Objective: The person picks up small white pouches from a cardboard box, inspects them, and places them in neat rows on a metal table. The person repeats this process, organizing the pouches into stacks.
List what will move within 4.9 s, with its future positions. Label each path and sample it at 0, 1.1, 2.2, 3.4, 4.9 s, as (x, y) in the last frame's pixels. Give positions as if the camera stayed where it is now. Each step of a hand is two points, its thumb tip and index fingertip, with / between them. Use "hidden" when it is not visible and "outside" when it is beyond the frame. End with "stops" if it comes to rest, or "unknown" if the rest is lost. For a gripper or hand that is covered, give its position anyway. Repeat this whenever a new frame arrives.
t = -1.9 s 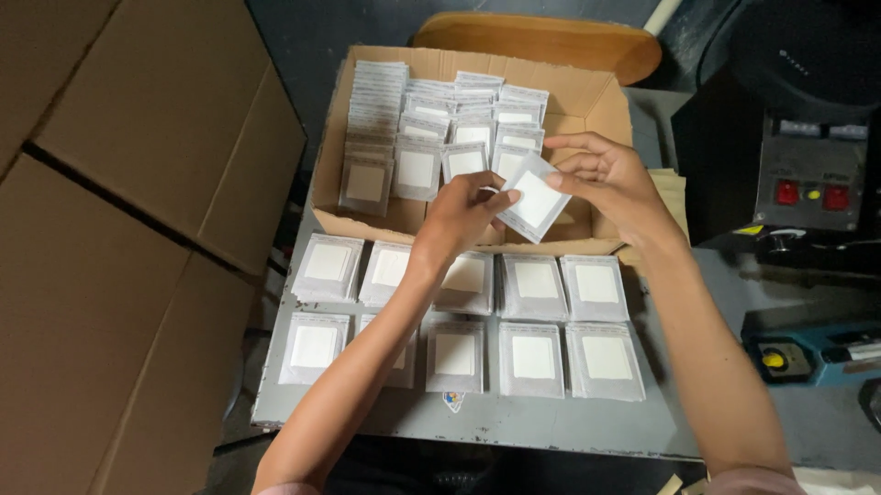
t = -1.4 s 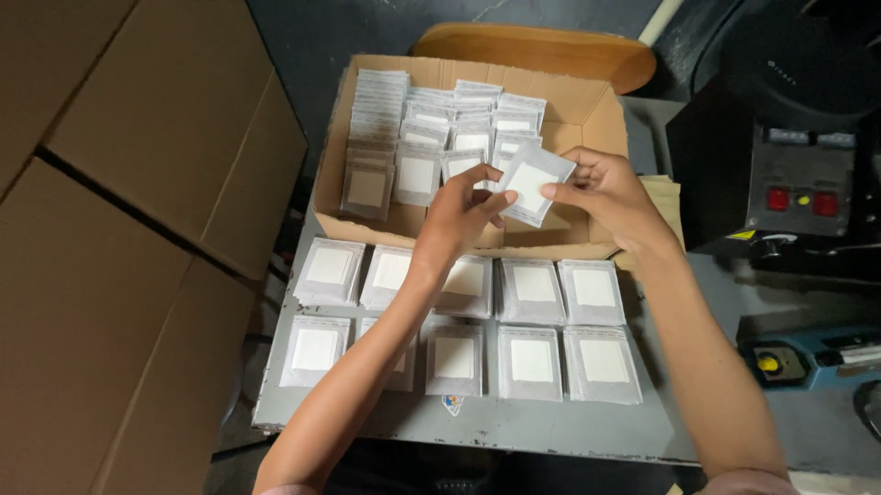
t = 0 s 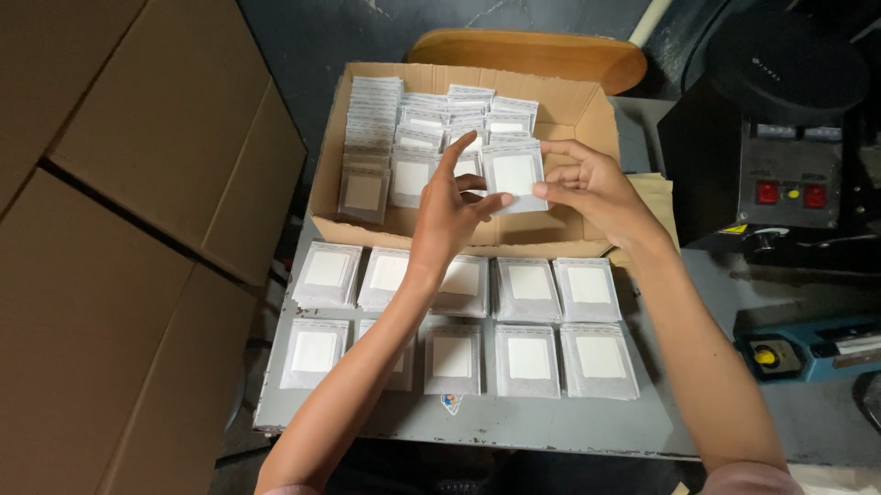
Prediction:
small bunch of white pouches: (515, 176) (522, 179) (530, 170) (525, 386) (523, 379)
left hand: (511, 199)/(473, 135) (514, 195)/(499, 196) (474, 236)/(470, 236) (491, 419)/(485, 386) (501, 426)/(491, 378)
right hand: (534, 191)/(533, 145) (534, 194)/(541, 140) (543, 187)/(541, 179) (535, 392)/(535, 378) (580, 421)/(595, 377)

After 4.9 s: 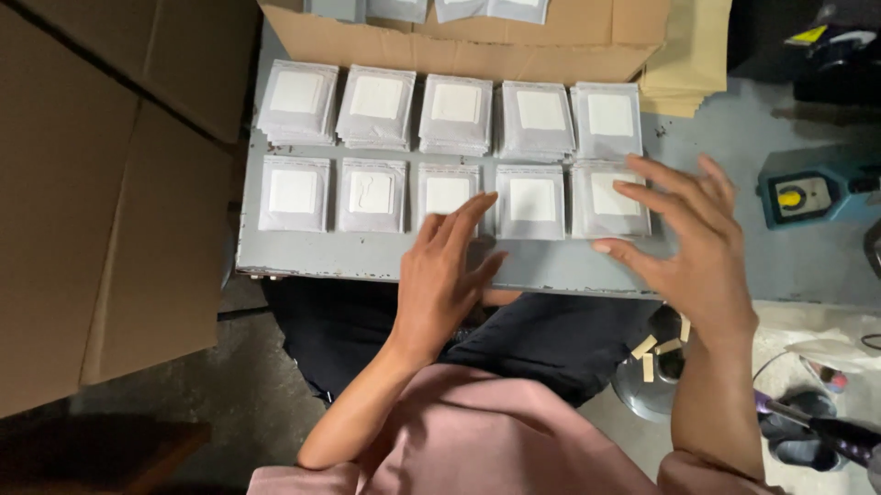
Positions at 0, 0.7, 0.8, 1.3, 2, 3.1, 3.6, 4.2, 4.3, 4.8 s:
small bunch of white pouches: (518, 7) (518, 7) (518, 7) (518, 7) (518, 7) (518, 7) outside outside outside outside
left hand: (501, 253)/(493, 199) (533, 242)/(542, 208) (535, 241)/(543, 208) (549, 251)/(548, 194) outside outside outside (498, 8)/outside outside outside
right hand: (590, 244)/(616, 193) (606, 239)/(605, 216) (605, 238)/(605, 217) (610, 245)/(625, 199) (659, 69)/(682, 2) (531, 7)/outside (534, 2)/outside outside outside outside

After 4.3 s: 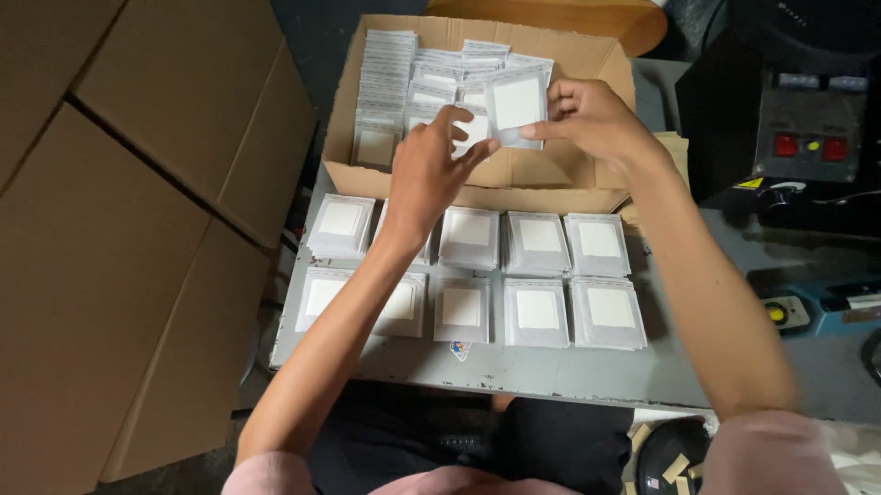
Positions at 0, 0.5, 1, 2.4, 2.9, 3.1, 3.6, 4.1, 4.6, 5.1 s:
small bunch of white pouches: (518, 107) (533, 133) (532, 153) (525, 145) (500, 120) (511, 138) (503, 122) (520, 148) stops
left hand: (503, 148)/(475, 124) (518, 158)/(510, 123) (518, 154)/(511, 145) (514, 147)/(501, 141) (487, 121)/(475, 124) (503, 134)/(485, 132) (494, 126)/(482, 125) (510, 140)/(498, 129) stops
right hand: (523, 140)/(531, 119) (524, 147)/(531, 132) (537, 121)/(531, 118) (542, 119)/(538, 116) (547, 112)/(552, 149) (548, 116)/(535, 107) (524, 148)/(524, 159) (537, 132)/(541, 132) (537, 133)/(534, 136) (539, 128)/(540, 130)

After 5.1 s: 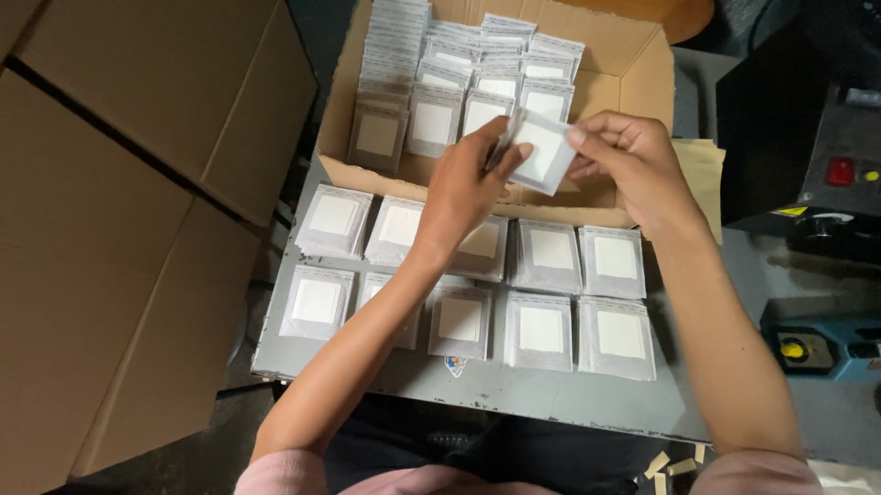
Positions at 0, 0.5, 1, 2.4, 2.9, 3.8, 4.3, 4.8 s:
small bunch of white pouches: (538, 151) (539, 131) (551, 151) (557, 158) (539, 141) (554, 148) (548, 148) (549, 157)
left hand: (527, 149)/(512, 129) (531, 138)/(520, 142) (529, 137)/(524, 162) (512, 135)/(536, 135) (533, 144)/(524, 124) (544, 168)/(529, 143) (529, 151)/(513, 149) (542, 154)/(523, 155)
right hand: (567, 138)/(567, 139) (565, 147)/(563, 131) (565, 129)/(570, 143) (559, 159)/(563, 132) (562, 144)/(565, 145) (572, 140)/(574, 134) (570, 133)/(579, 139) (567, 142)/(576, 142)

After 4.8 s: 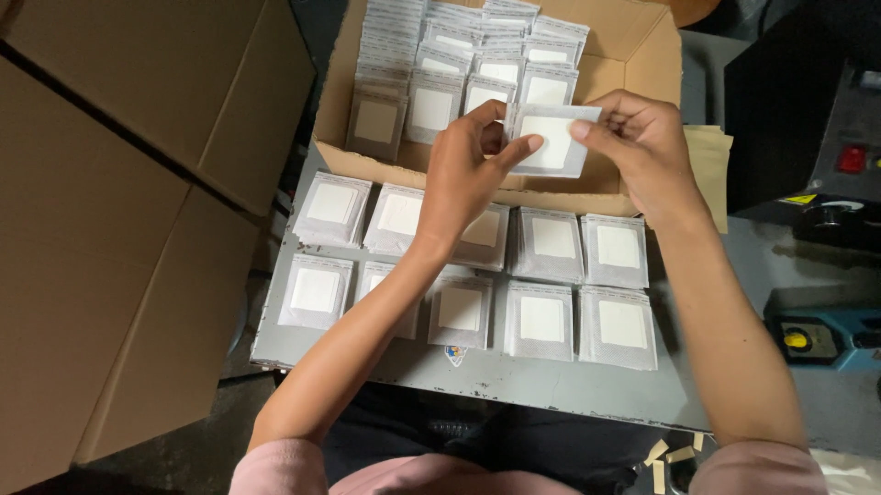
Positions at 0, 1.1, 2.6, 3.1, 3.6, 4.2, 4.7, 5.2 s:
left hand: (545, 138)/(525, 139) (531, 121)/(522, 109) (532, 131)/(517, 144) (537, 145)/(523, 148) (532, 140)/(510, 112) (521, 143)/(512, 118) (534, 138)/(526, 123) (553, 145)/(524, 132)
right hand: (571, 126)/(580, 126) (565, 140)/(554, 122) (560, 127)/(565, 134) (565, 119)/(567, 124) (581, 116)/(590, 66) (586, 118)/(604, 68) (583, 128)/(587, 123) (597, 130)/(598, 126)

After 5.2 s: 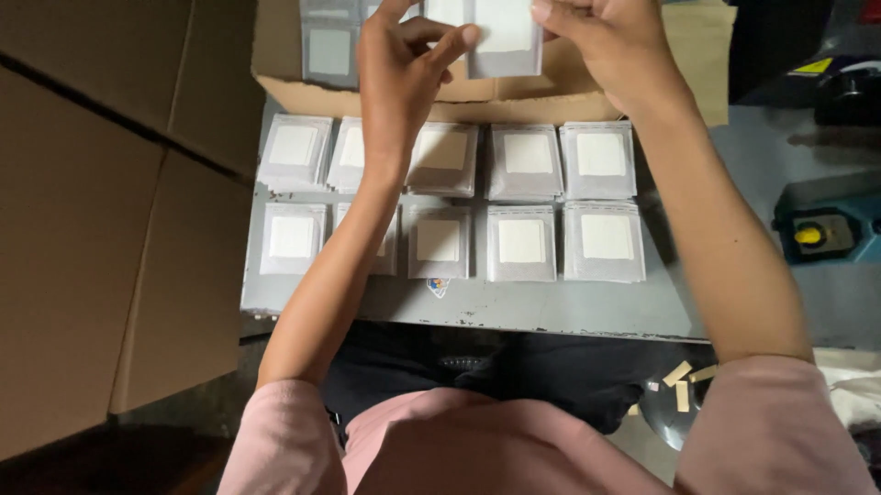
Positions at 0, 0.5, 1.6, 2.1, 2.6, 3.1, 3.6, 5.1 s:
small bunch of white pouches: (504, 28) (503, 23) outside (522, 109) (510, 264) (514, 275) (504, 278) (506, 268)
left hand: (480, 25)/(448, 15) (480, 30)/outside (457, 22)/outside (485, 126)/(482, 121) (474, 267)/(462, 228) (486, 282)/(476, 253) (466, 289)/(461, 250) (417, 99)/(415, 66)
right hand: (538, 3)/outside (519, 26)/(523, 22) outside (563, 101)/(584, 69) (542, 257)/(540, 244) (514, 308)/(519, 296) (501, 342)/(501, 309) (583, 184)/(579, 155)

